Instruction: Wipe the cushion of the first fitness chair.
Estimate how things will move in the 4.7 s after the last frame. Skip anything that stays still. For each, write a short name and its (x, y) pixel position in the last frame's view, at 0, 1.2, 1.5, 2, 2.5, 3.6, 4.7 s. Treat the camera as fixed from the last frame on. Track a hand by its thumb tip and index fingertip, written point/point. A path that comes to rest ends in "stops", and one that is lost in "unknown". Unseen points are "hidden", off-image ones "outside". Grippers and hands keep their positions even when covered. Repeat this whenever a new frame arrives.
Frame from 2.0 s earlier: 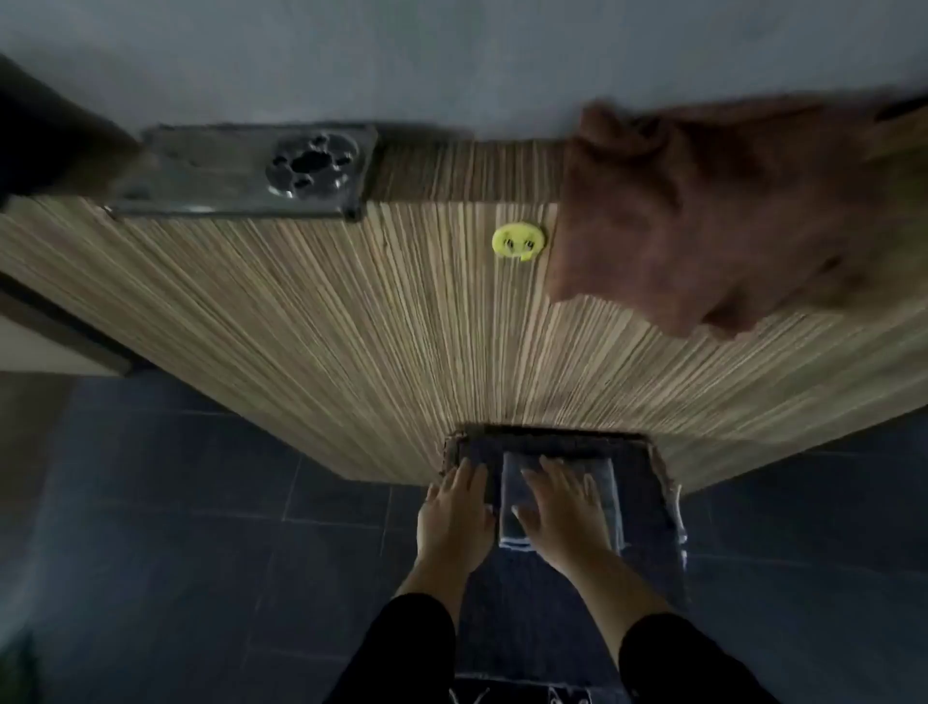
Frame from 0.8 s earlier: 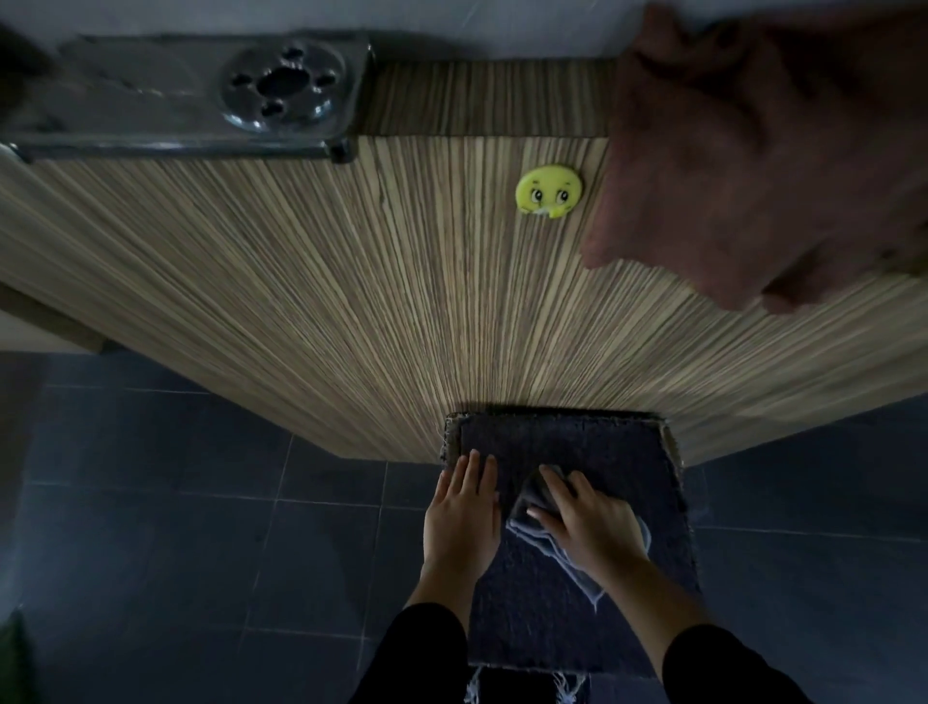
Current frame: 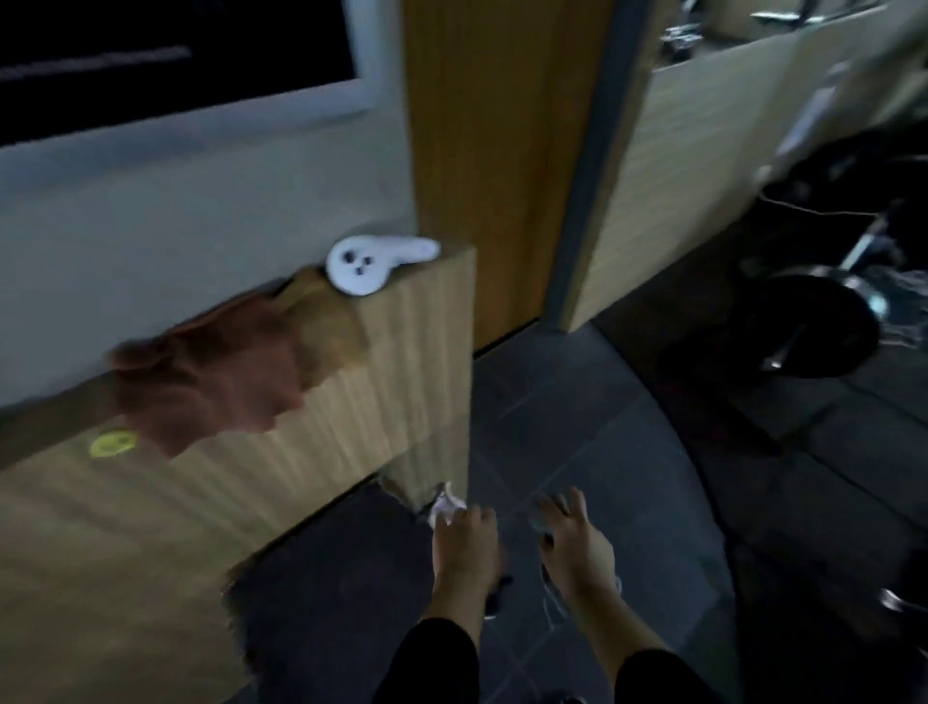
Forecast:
gray cleaning cloth: (560, 552) (920, 436) outside outside outside outside outside
left hand: (494, 556)/(485, 538) (902, 382)/(897, 376) outside outside outside outside outside
right hand: (547, 527)/(540, 497) outside outside outside outside outside outside

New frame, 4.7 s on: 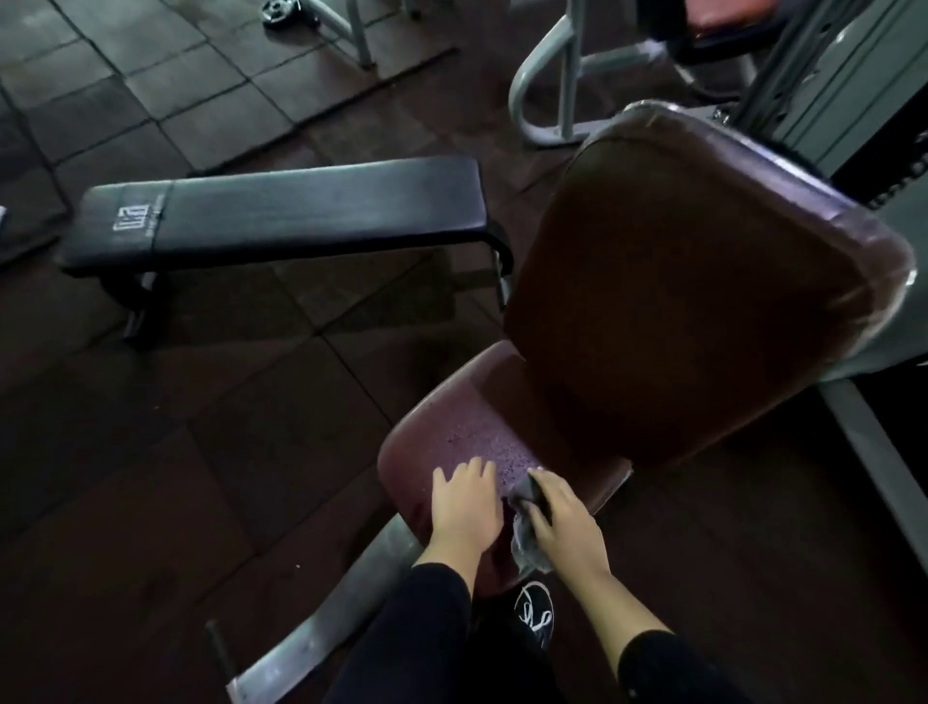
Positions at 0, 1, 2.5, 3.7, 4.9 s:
gray cleaning cloth: (529, 525) (555, 486) (580, 447) (504, 370) (490, 373)
left hand: (494, 486)/(490, 456) (499, 470)/(501, 436) (495, 469)/(499, 435) (453, 423)/(442, 392) (451, 423)/(441, 393)
right hand: (526, 506)/(528, 470) (529, 481)/(539, 445) (569, 431)/(584, 411) (490, 369)/(494, 342) (465, 376)/(471, 350)

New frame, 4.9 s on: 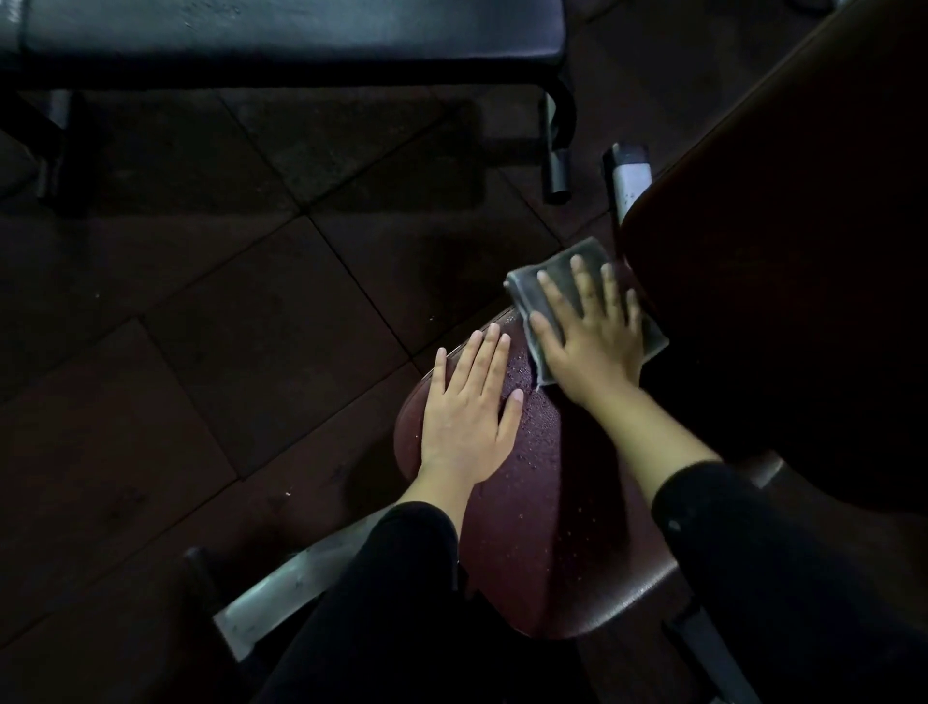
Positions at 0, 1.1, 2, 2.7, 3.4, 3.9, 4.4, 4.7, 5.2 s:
gray cleaning cloth: (580, 314) (647, 396) (620, 550) (595, 584) (624, 551) (603, 571) (546, 452) (546, 458) (484, 380)
left hand: (513, 389)/(496, 337) (513, 401)/(498, 350) (504, 518)/(503, 457) (463, 487)/(473, 435) (464, 486)/(476, 435) (460, 488)/(460, 423) (463, 494)/(427, 447) (458, 498)/(417, 456) (457, 498)/(409, 463)
right hand: (539, 315)/(549, 271) (606, 403)/(628, 358) (572, 524)/(615, 465) (573, 592)/(583, 531) (602, 547)/(608, 486) (577, 590)/(551, 535) (500, 458)/(487, 403) (512, 479)/(483, 436) (445, 394)/(422, 361)

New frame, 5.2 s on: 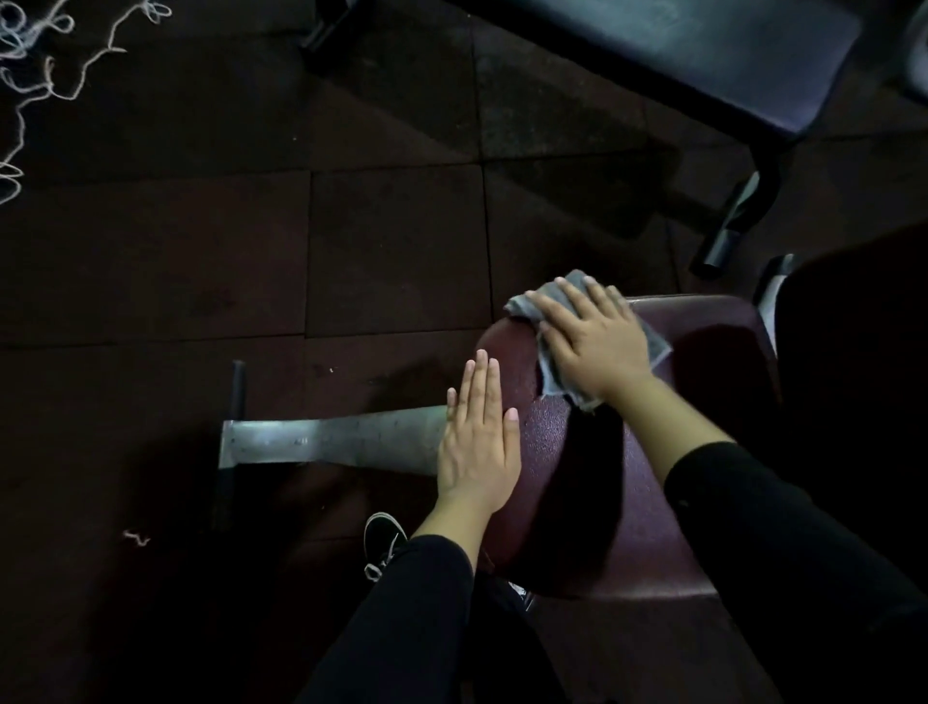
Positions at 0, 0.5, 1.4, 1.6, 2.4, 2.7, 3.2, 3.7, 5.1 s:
gray cleaning cloth: (584, 337) (570, 378) (576, 330) (628, 333) (551, 378) (515, 395) (513, 384) (501, 377) (514, 394)
left hand: (508, 410)/(485, 361) (509, 410)/(487, 361) (507, 408)/(488, 359) (508, 408)/(488, 360) (591, 366)/(566, 306) (541, 384)/(526, 328) (569, 379)/(524, 315) (537, 357)/(511, 301) (573, 384)/(565, 330)
right hand: (548, 325)/(540, 295) (530, 374)/(521, 331) (534, 318)/(525, 290) (584, 324)/(584, 288) (648, 389)/(656, 346) stops

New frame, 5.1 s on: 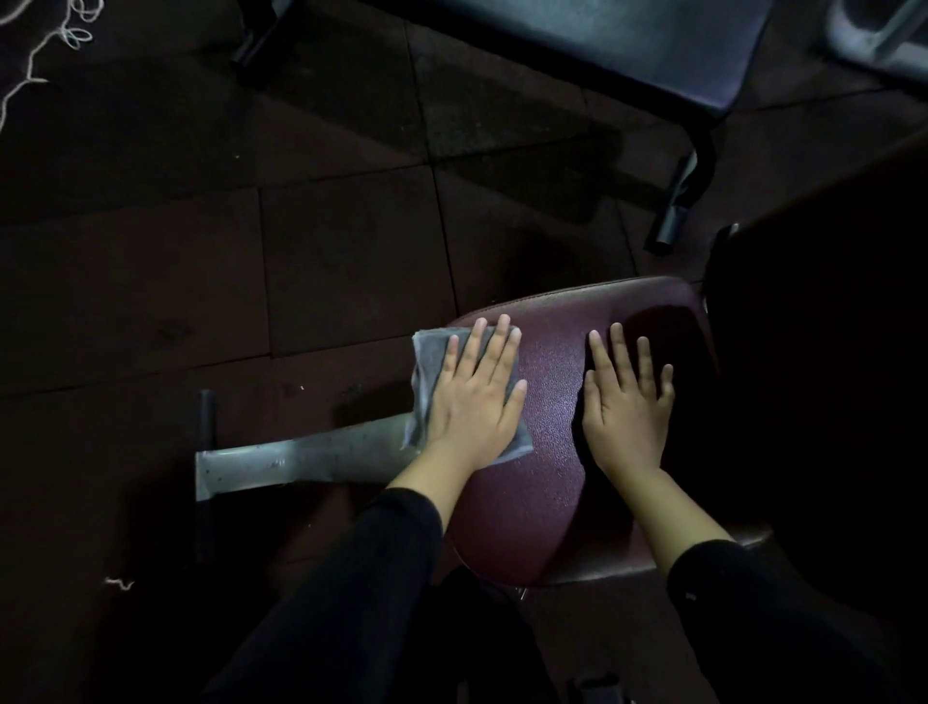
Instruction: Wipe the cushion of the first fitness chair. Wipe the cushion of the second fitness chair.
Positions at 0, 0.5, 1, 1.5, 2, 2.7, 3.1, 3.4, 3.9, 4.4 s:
gray cleaning cloth: (467, 396) (510, 392) (527, 390) (529, 390) (529, 398) (101, 637) outside outside outside outside
left hand: (521, 380)/(510, 328) (485, 374)/(480, 334) (470, 383)/(460, 338) (464, 386)/(457, 347) (462, 393)/(448, 344) outside outside outside outside outside
right hand: (592, 376)/(597, 336) (509, 392)/(519, 350) (490, 390)/(514, 352) (489, 389)/(515, 352) (505, 391)/(514, 343) outside/(35, 545) outside outside outside outside

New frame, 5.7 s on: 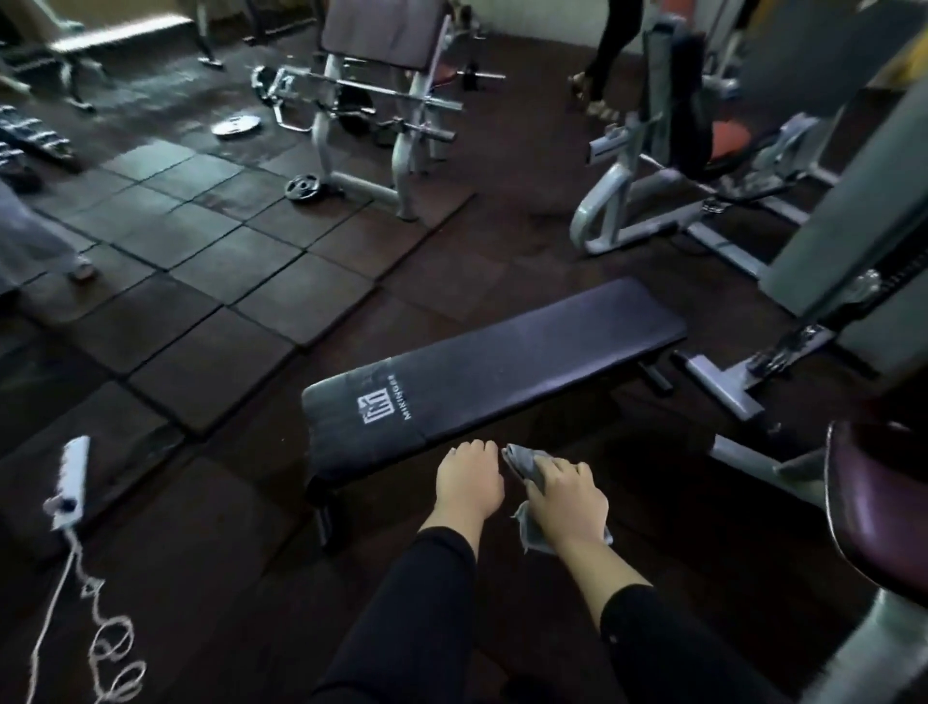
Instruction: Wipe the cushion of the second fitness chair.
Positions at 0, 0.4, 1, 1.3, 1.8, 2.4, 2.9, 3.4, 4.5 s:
gray cleaning cloth: (547, 499) (620, 404) (715, 323) (716, 303) (676, 311) (658, 319) (655, 322) (666, 327) (662, 309)
left hand: (495, 463)/(490, 450) (575, 372)/(572, 365) (669, 296)/(664, 292) (677, 277)/(671, 271) (647, 307)/(641, 295) (631, 314)/(629, 299) (628, 312)/(623, 297) stops
right hand: (532, 477)/(534, 456) (611, 382)/(622, 372) (704, 307)/(710, 299) (703, 300)/(711, 290) (670, 304)/(670, 302) (650, 313)/(643, 305) (643, 317)/(635, 307) (655, 320)/(651, 311) (655, 300)/(658, 291)

